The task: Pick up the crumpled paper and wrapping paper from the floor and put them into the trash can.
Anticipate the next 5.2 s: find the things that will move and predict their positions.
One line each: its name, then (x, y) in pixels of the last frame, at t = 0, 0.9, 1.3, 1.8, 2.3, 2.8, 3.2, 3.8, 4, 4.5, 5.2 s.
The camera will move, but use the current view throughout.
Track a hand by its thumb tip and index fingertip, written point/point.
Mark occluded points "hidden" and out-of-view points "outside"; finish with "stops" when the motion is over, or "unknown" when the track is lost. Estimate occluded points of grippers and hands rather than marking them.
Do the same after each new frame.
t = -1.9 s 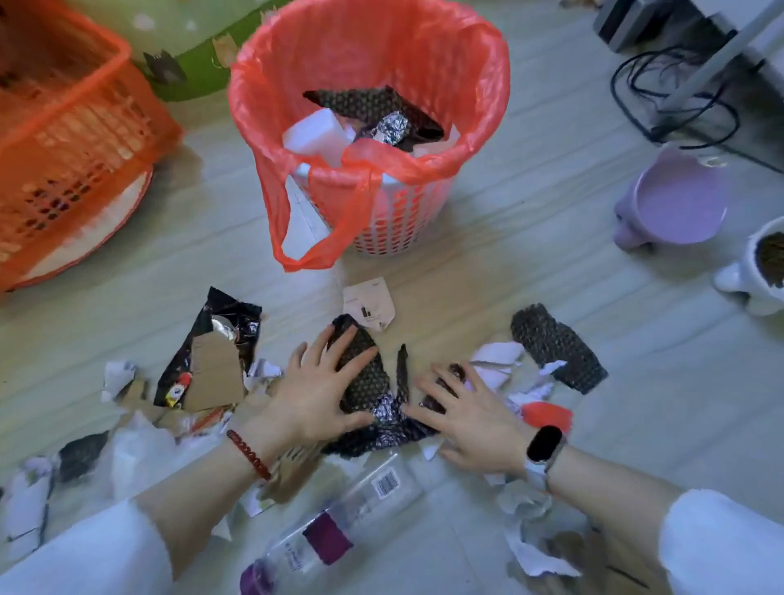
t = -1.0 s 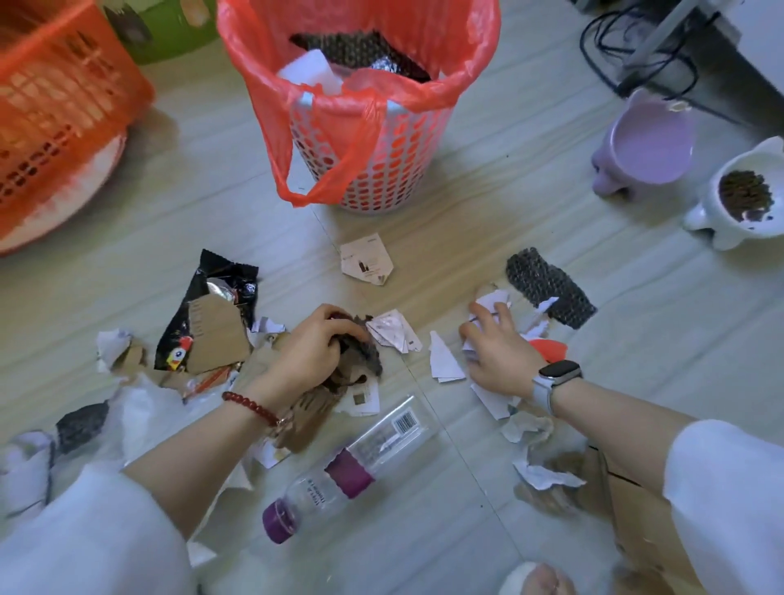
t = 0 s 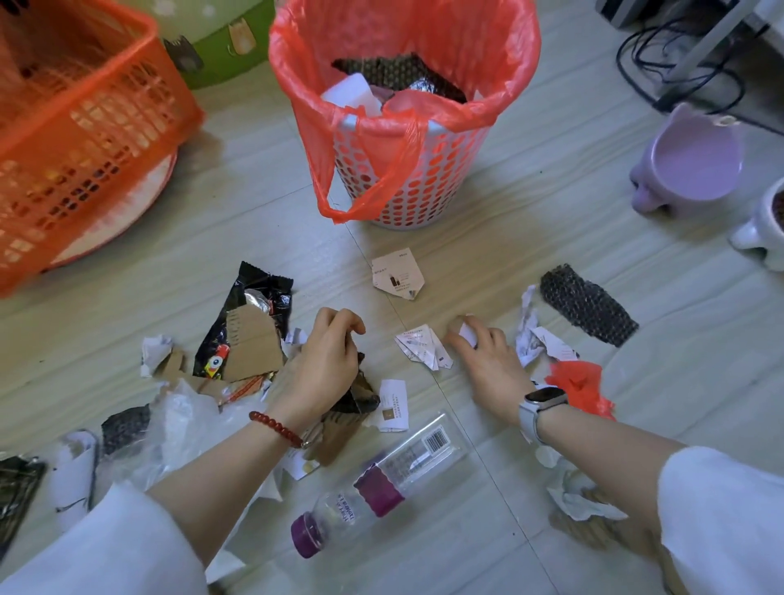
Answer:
large black bubble wrap scrap: (355, 390) (338, 415) (378, 284) outside (387, 36) (373, 86) stops
bunch of white paper scraps: (467, 335) (427, 341) (505, 223) outside (434, 90) (442, 88) stops
torn white paper label: (397, 272) (397, 272) (397, 272) (397, 272) (397, 272) (398, 266) (402, 293) (412, 334) (409, 347) (393, 397) (403, 418)
left hand: (344, 333)/(361, 328) (338, 338)/(354, 336) (381, 203)/(400, 197) outside (386, 15)/(388, 15) (412, 313)/(417, 287) (413, 316)/(403, 303) (389, 339)/(394, 340) (389, 350)/(403, 331) (384, 391)/(398, 377) (399, 420)/(434, 389)
right hand: (493, 372)/(449, 332) (451, 364)/(408, 345) (498, 224)/(489, 166) outside (466, 31)/(442, 21) (500, 362)/(513, 320) (487, 386)/(473, 355) (484, 387)/(461, 357) (494, 417)/(474, 390) (478, 366)/(468, 353) (576, 389)/(583, 372)

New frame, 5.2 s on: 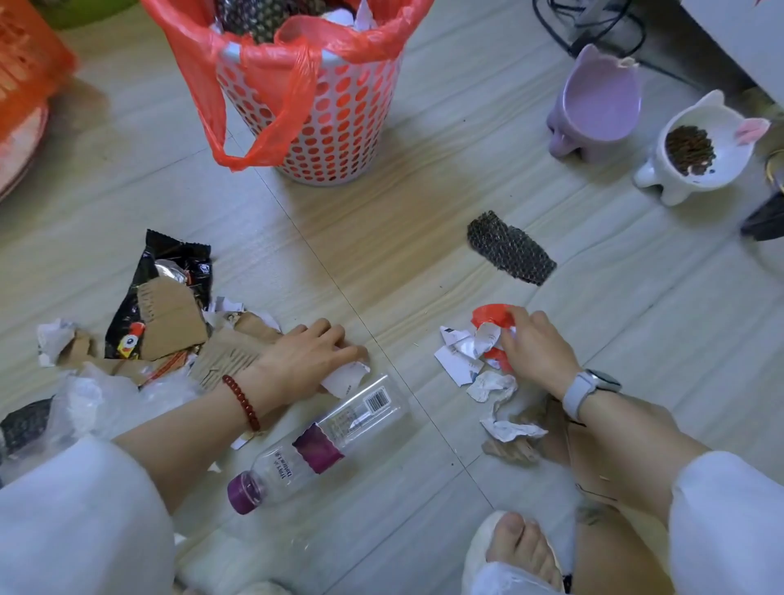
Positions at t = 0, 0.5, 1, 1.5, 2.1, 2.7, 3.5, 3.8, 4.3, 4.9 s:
torn white paper label: (345, 377) (348, 347) (355, 300) outside outside outside outside outside hidden hidden
oblong black bubble wrap piece: (511, 248) (511, 248) (511, 248) (511, 248) (511, 248) (511, 248) (480, 251) (452, 82) outside outside
red plastic scrap with white paper: (492, 326) (454, 341) (450, 330) outside outside outside outside outside hidden hidden
flat white paper scrap: (456, 364) (456, 364) (456, 364) (456, 364) (456, 364) (457, 413) (333, 290) (363, 99) outside hidden
left hand: (338, 378)/(370, 343) (342, 352)/(328, 343) (350, 312)/(333, 313) outside (399, 209)/(411, 189) (444, 401)/(457, 377) (327, 289)/(334, 282) (349, 81)/(362, 60) outside (202, 458)/(165, 364)
right hand: (503, 328)/(509, 312) (435, 386)/(447, 338) (470, 343)/(450, 319) outside (455, 246)/(445, 245) (509, 424)/(501, 404) (493, 271)/(490, 256) (437, 108)/(436, 93) outside (246, 426)/(245, 381)

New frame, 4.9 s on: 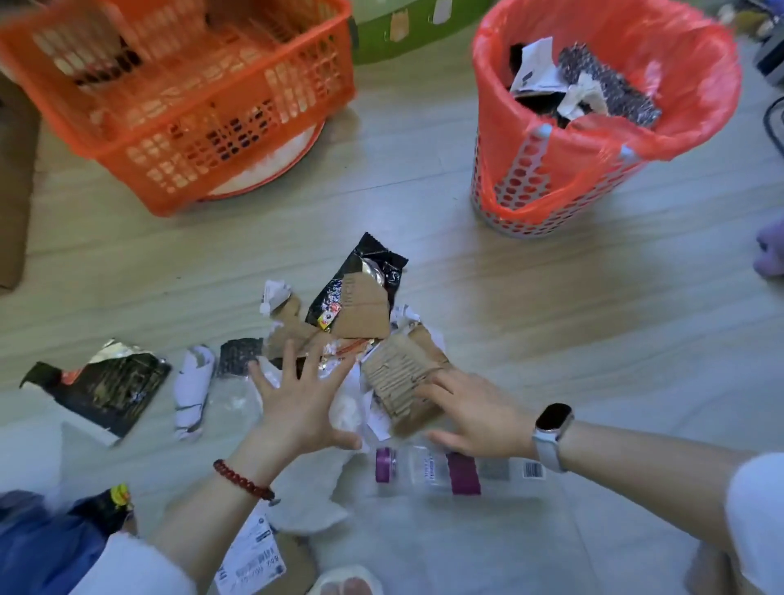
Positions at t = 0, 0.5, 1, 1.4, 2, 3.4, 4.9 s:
translucent plastic bag: (316, 442) (294, 462) (353, 367) (404, 335) outside (530, 168) (530, 168)
crumpled brown cardboard piece: (404, 374) (402, 381) (504, 411) (518, 394) stops
bunch of torn white receipts: hidden hidden (434, 379) (434, 379) (434, 379) (434, 379) (427, 398)
left hand: (367, 438)/(357, 347) (288, 396)/(288, 381) (296, 337)/(309, 302) (387, 294)/(406, 295) (516, 69)/(471, 47) (326, 266)/(332, 249) (353, 407)/(338, 355)
right hand: (426, 427)/(415, 386) (397, 414)/(367, 386) (459, 364)/(466, 361) (383, 286)/(365, 300) outside (397, 313)/(372, 303) (447, 398)/(438, 391)

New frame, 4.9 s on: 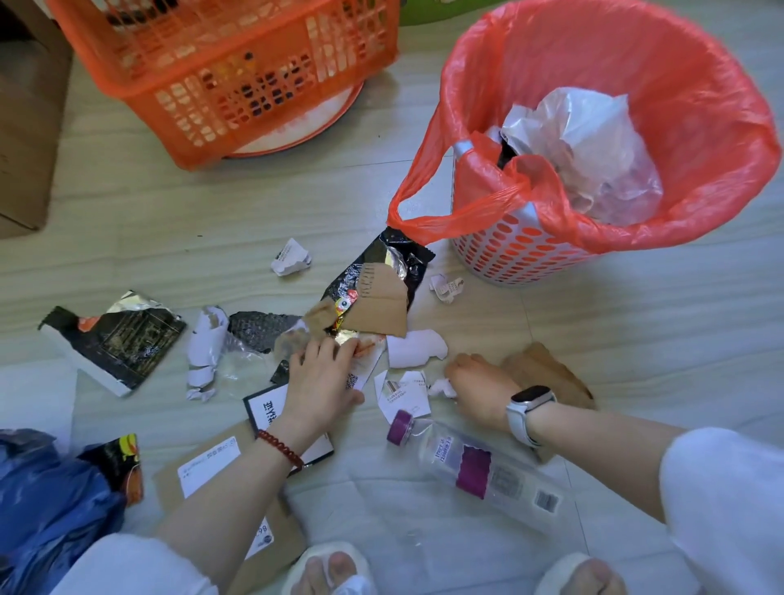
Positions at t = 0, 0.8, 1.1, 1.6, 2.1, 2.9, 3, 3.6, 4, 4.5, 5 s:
long black foil snack wrapper: (374, 272) (374, 272) (374, 272) (374, 272) (374, 272) (374, 272) (374, 272) (374, 272) (374, 272) (374, 272) (316, 329)
flat printed cardboard scrap: (377, 301) (377, 301) (377, 301) (377, 301) (377, 301) (377, 301) (377, 301) (377, 301) (377, 301) (357, 329) (354, 323)
bunch of brown tape and labels: (331, 343) (308, 334) (318, 341) (364, 387) (358, 254) (481, 106) stops
bunch of torn white receipts: (441, 385) (410, 365) (410, 369) (411, 397) (440, 303) (666, 92) (666, 102) stops
left hand: (364, 386)/(354, 332) (293, 357)/(305, 323) (310, 354)/(318, 325) (346, 418)/(352, 388) (358, 268)/(359, 243) (480, 79)/(485, 40) (381, 186)/(387, 157) (371, 391)/(396, 345) (351, 408)/(370, 384) (337, 416)/(349, 393) (297, 380)/(314, 364)
right hand: (462, 388)/(453, 380) (403, 375)/(420, 339) (411, 380)/(419, 353) (415, 396)/(416, 386) (442, 314)/(443, 306) (681, 15)/outside (503, 191)/(474, 179) (451, 333)/(432, 311) (444, 344)/(431, 321) (419, 361)/(397, 338) (402, 363)/(381, 348)

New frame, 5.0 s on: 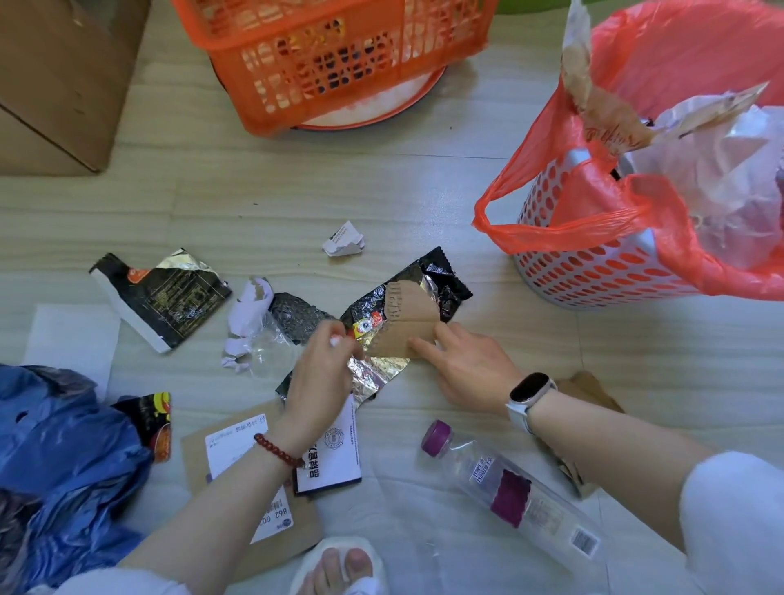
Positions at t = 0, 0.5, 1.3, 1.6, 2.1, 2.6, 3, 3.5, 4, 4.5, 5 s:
long black foil snack wrapper: (371, 321) (375, 322) (387, 325) (387, 338) (455, 259) outside (658, 154) (673, 170) (681, 134) (623, 189) (643, 135)
flat printed cardboard scrap: (405, 320) (409, 329) (424, 317) (424, 365) (426, 344) stops
left hand: (335, 367)/(356, 354) (366, 318)/(346, 312) (369, 278)/(376, 259) (365, 227)/(392, 235) (439, 210)/(431, 144) outside (632, 146)/(615, 59) (685, 228)/(676, 173) (671, 218)/(681, 188) (600, 280)/(646, 231) (543, 116)/(538, 116)
right hand: (446, 368)/(425, 349) (462, 350)/(453, 341) (392, 315)/(374, 292) (373, 313)/(380, 281) (438, 196)/(432, 181) outside (613, 238)/(591, 177) (642, 253)/(612, 194) (638, 197)/(603, 143) (604, 259)/(584, 202) (665, 33)/(654, 65)

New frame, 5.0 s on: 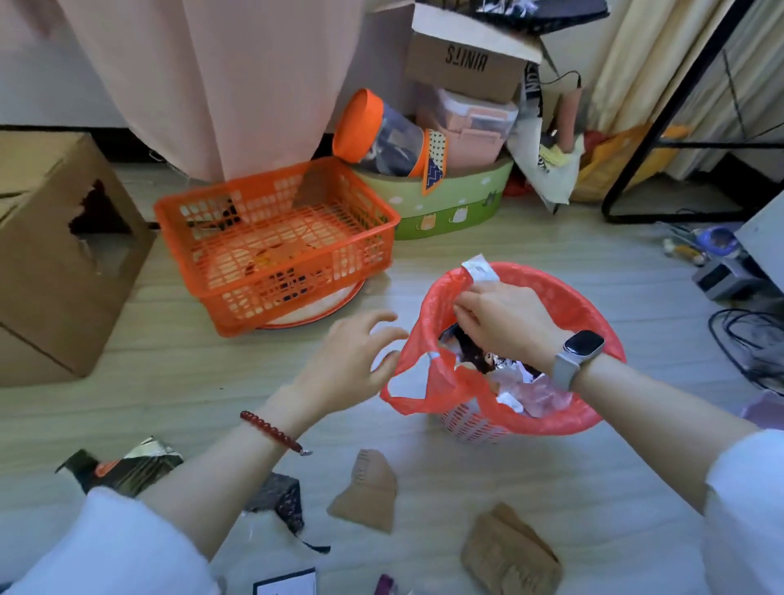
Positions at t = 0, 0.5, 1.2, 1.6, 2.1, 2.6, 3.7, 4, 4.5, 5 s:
white card with black border: (285, 584) (285, 584) (285, 584) (285, 584) (285, 584) outside (475, 325) (611, 311) (513, 355) (515, 364)
small black bubble wrap scrap: (277, 497) (277, 497) (285, 483) (290, 461) (287, 451) (285, 583) (518, 300) (667, 289) (530, 349) (491, 355)
twisted white paper with clear film: (214, 488) (222, 480) (237, 486) (242, 495) (194, 526) (171, 531) (386, 266) (547, 334) hidden hidden
left hand: (397, 351)/(402, 341) (226, 493)/(226, 465) (248, 515)/(226, 464) (237, 510)/(230, 473) (188, 545)/(184, 497) (168, 555)/(153, 505) (403, 280)/(372, 222) (557, 349)/(549, 280) (463, 334)/(448, 287) (445, 338)/(430, 293)
right hand: (452, 302)/(458, 310) (318, 499)/(287, 474) (318, 513)/(314, 506) (295, 453)/(289, 420) (301, 433)/(296, 423) (272, 583)/(271, 574) (503, 290)/(498, 264) (651, 286)/(657, 266) (522, 366)/(518, 298) (482, 278)/(494, 268)

